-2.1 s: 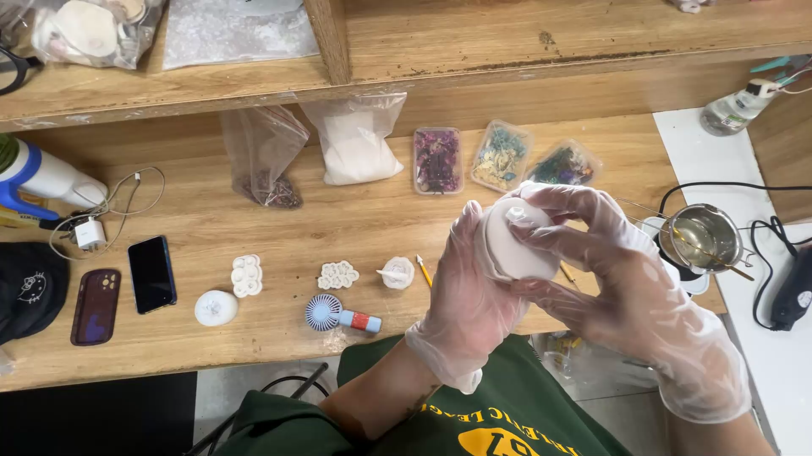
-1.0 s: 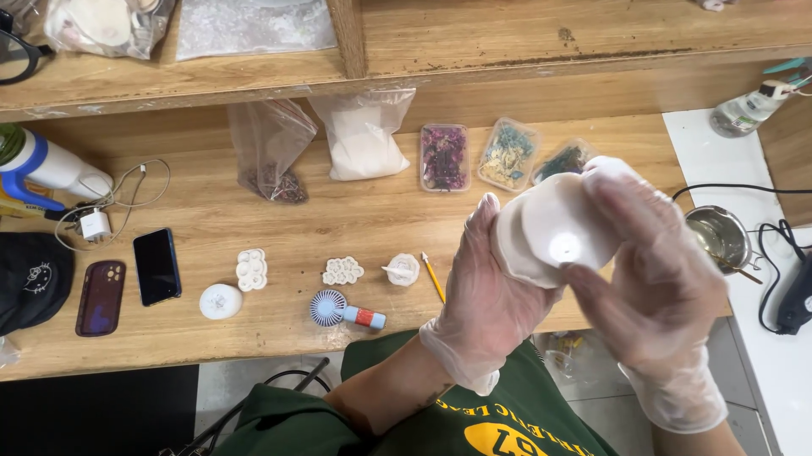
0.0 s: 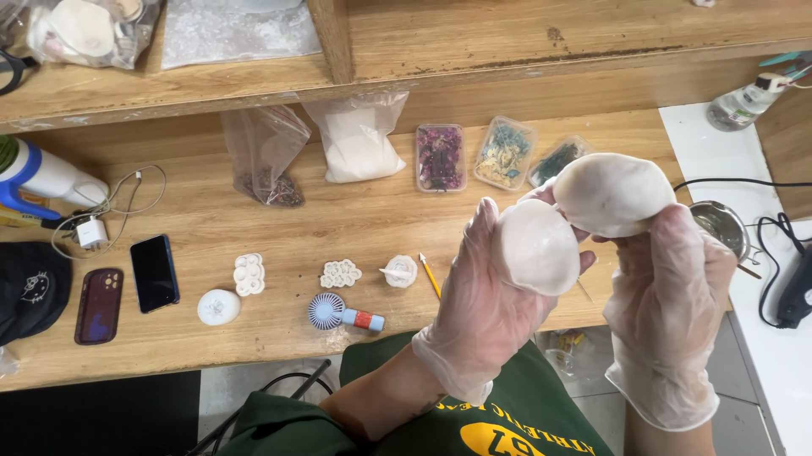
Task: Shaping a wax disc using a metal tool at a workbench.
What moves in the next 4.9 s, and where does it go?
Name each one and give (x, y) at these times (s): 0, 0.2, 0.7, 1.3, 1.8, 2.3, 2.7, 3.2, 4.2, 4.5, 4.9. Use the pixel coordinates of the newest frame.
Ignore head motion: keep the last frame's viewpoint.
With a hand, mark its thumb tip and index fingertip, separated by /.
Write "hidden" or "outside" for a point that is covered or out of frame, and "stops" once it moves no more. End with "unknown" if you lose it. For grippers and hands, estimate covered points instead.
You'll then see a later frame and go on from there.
round white wax disc: (538, 247) (535, 246) (541, 257) (546, 260) (540, 253) (537, 247) (532, 248) (555, 263) (701, 282) (627, 269) (604, 274)
flat white wax disc: (613, 195) (610, 192) (617, 207) (621, 212) (632, 200) (595, 215) (706, 163) (593, 224) (506, 270) stops
left hand: (478, 202)/(557, 189) (476, 200)/(553, 185) (490, 205)/(569, 199) (493, 206)/(575, 200) (486, 203)/(562, 194) (481, 200)/(556, 196) (474, 199)/(557, 187) (516, 212)/(582, 207) (674, 234)/(743, 250) (597, 235)/(649, 239) (571, 247)/(617, 240)
right hand: (676, 215)/(622, 206) (671, 214)/(627, 205) (623, 233)/(644, 178) (640, 226)/(656, 187) (665, 225)/(668, 178) (574, 240)/(560, 208) (762, 183)/(747, 136) (563, 241)/(556, 231) (793, 250)/(795, 239) (679, 248)/(662, 234) (723, 251)/(738, 244)

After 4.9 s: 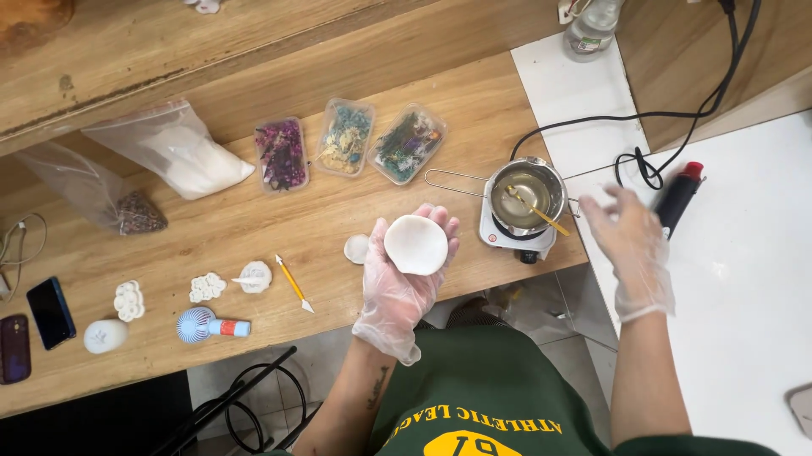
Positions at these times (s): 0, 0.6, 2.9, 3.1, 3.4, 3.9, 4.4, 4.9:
round white wax disc: (416, 244) (401, 235) (229, 333) (209, 336) (146, 353) outside outside outside
wooden-handled metal needle tool: hidden hidden hidden (401, 410) outside outside outside outside
left hand: (379, 221)/(426, 207) (351, 218)/(403, 197) (227, 283)/(261, 319) (205, 287)/(234, 321) (131, 305)/(163, 336) outside outside outside
right hand: (581, 195)/(609, 183) (453, 250)/(458, 244) unknown

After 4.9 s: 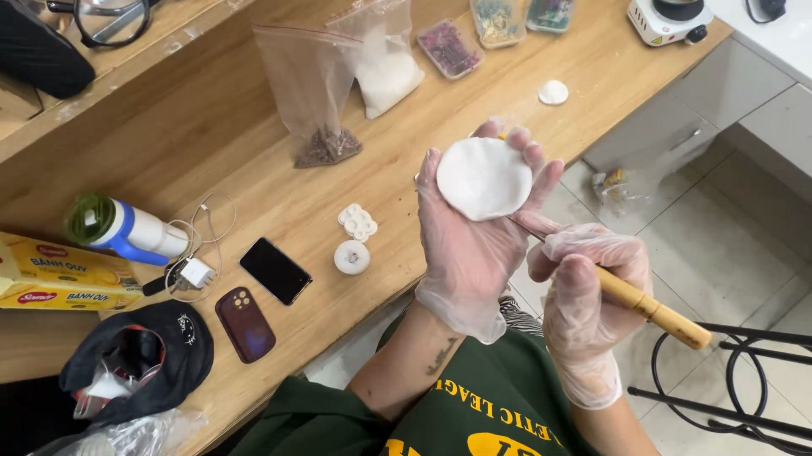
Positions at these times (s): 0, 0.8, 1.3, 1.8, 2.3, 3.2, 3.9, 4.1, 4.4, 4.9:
round white wax disc: (483, 179) (498, 185) (499, 187) (500, 187) (501, 188) (560, 257) (585, 256) (561, 239) (565, 241) (572, 242)
wooden-handled metal needle tool: (618, 289) (626, 291) (630, 292) (639, 283) (642, 283) (784, 310) (792, 211) outside (803, 70) (682, 73)
left hand: (432, 149)/(492, 127) (443, 153)/(503, 129) (443, 157)/(502, 133) (444, 158)/(503, 131) (442, 157)/(503, 132) (470, 201)/(585, 197) (522, 190)/(613, 175) (510, 181)/(595, 186) (506, 162)/(604, 200) (506, 159)/(609, 216)
right hand: (577, 265)/(573, 263) (586, 264)/(588, 267) (594, 260)/(591, 265) (604, 254)/(600, 260) (607, 252)/(601, 259) outside/(778, 368) outside/(796, 219) outside/(718, 195) (775, 108)/(690, 155) (651, 111)/(605, 145)

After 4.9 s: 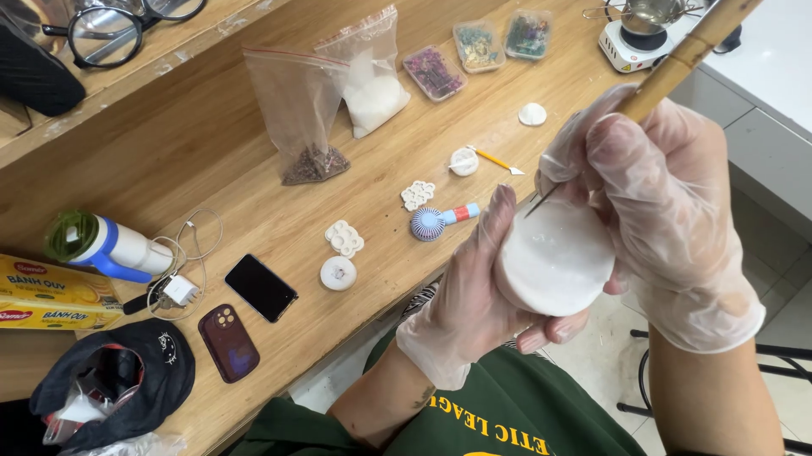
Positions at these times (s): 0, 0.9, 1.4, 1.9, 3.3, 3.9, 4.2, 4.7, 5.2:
wooden-handled metal needle tool: (641, 101) (619, 112) (618, 115) (619, 116) (633, 113) (636, 112) (640, 114) (646, 112) (660, 110)
left hand: (490, 180)/(588, 232) (495, 179)/(582, 228) (496, 176)/(584, 217) (498, 177)/(586, 222) (503, 174)/(593, 228) (499, 171)/(588, 197) (501, 173)/(589, 213) stops
right hand: (616, 135)/(580, 166) (597, 141)/(566, 164) (596, 143)/(563, 157) (596, 146)/(566, 159) (607, 140)/(584, 155) (613, 140)/(586, 154) (619, 139)/(589, 154) (622, 132)/(598, 151) (633, 126)/(608, 150)

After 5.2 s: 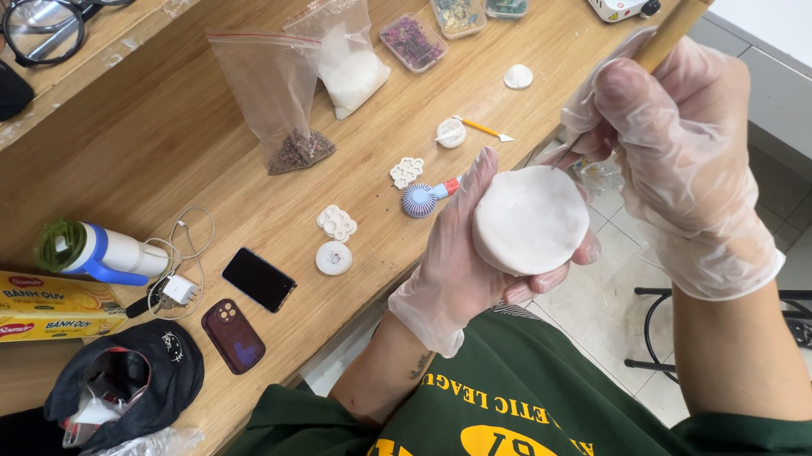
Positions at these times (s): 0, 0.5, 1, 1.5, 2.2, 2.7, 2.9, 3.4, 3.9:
wooden-handled metal needle tool: (648, 58) (658, 60) (665, 63) (675, 71) (688, 76) (695, 75) (706, 66) (707, 71) (701, 74)
left hand: (474, 143)/(573, 178) (470, 146)/(571, 168) (471, 143)/(576, 163) (469, 144)/(577, 158) (474, 145)/(586, 161) (476, 146)/(572, 170) (472, 149)/(565, 189) (473, 148)/(564, 190) (471, 147)/(562, 183)
right hand: (619, 79)/(595, 108) (634, 83)/(600, 114) (639, 87)/(601, 109) (647, 95)/(616, 123) (659, 93)/(624, 129) (668, 92)/(628, 134) (677, 93)/(636, 141) (681, 94)/(632, 131) (673, 98)/(635, 135)

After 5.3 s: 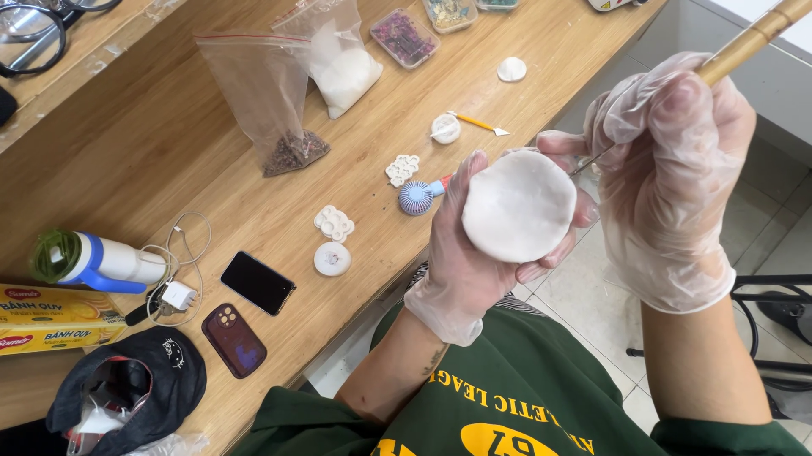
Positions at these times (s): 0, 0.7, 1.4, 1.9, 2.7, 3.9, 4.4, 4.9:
wooden-handled metal needle tool: (710, 72) (719, 70) (710, 74) (712, 75) (706, 97) (704, 108) (701, 112) (693, 124)
left hand: (464, 145)/(559, 176) (465, 146)/(556, 183) (465, 145)/(559, 175) (464, 145)/(554, 179) (457, 147)/(539, 176) (453, 151)/(532, 158) (453, 148)/(531, 162) (450, 154)/(523, 158)
right hand: (687, 101)/(639, 150) (691, 102)/(640, 154) (687, 103)/(639, 154) (683, 103)/(642, 151) (675, 115)/(638, 152) (676, 124)/(634, 161) (674, 128)/(631, 159) (663, 136)/(628, 166)

